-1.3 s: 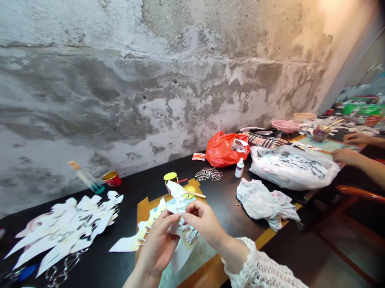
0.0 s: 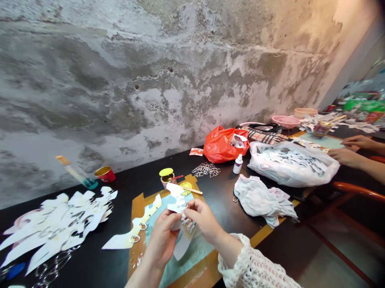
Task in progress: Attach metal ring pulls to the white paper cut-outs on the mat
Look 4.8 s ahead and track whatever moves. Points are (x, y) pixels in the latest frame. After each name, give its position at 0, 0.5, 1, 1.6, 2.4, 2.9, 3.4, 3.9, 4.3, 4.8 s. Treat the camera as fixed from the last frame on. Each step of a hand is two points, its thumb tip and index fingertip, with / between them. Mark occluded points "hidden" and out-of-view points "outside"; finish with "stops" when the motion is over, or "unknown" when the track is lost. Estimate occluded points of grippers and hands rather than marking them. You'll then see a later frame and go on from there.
white scalloped paper cut-out with metal rings: (183, 216) (184, 217) (184, 242) (178, 235) (177, 237) (178, 236) (178, 236) (178, 234) stops
left hand: (183, 212)/(181, 207) (184, 208)/(183, 208) (190, 234)/(190, 233) (195, 260)/(198, 243) (205, 265)/(198, 241) (203, 259)/(197, 241) (201, 258)/(197, 241) (196, 252)/(196, 243) (199, 257)/(200, 241) (205, 254)/(202, 237)
right hand: (184, 211)/(187, 209) (185, 210)/(188, 210) (206, 209)/(206, 209) (197, 229)/(196, 233) (195, 229)/(196, 232) (194, 232)/(196, 221) (195, 229)/(200, 224) (194, 226)/(196, 221) (202, 228)/(206, 226) (199, 230)/(205, 227)

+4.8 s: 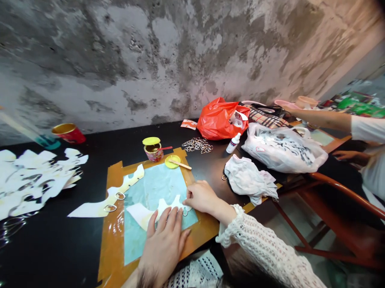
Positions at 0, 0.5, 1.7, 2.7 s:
left hand: (187, 227)/(185, 211) (180, 221)/(183, 210) (179, 211)/(182, 214) (182, 216)/(177, 219)
right hand: (183, 203)/(189, 201) (187, 192)/(190, 193) (189, 202)/(189, 203) (191, 201)/(190, 203)

